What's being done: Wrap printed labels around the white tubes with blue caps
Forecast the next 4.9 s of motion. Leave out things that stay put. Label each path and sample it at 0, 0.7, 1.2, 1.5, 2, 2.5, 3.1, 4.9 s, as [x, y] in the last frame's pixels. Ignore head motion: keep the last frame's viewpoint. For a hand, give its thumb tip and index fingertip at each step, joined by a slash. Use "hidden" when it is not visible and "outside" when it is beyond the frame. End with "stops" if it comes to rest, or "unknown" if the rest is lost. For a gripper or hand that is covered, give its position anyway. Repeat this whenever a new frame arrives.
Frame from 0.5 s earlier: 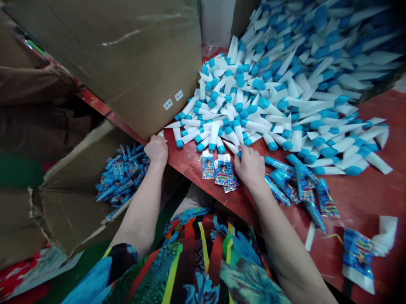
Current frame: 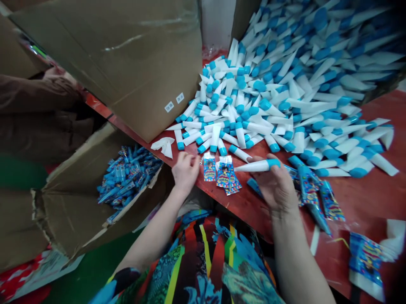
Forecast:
white tube with blue cap: [258, 166] [241, 172] [250, 175] [250, 172] [257, 171] [259, 174] [261, 179] hidden
blue printed label sleeve: [224, 172] [224, 164] [231, 166] [236, 164] [238, 159] [236, 161] [240, 172] [235, 173]
left hand: [194, 157]/[194, 159] [228, 169]/[223, 169] [238, 170]/[224, 177] [234, 173]/[221, 182] [232, 164]/[232, 171] [239, 166]/[231, 174] [223, 168]/[223, 166] [231, 159]/[228, 170]
right hand: [271, 164]/[266, 160] [225, 172]/[233, 167] [234, 170]/[240, 166] [240, 168]/[244, 165] [242, 166]/[249, 162] unknown

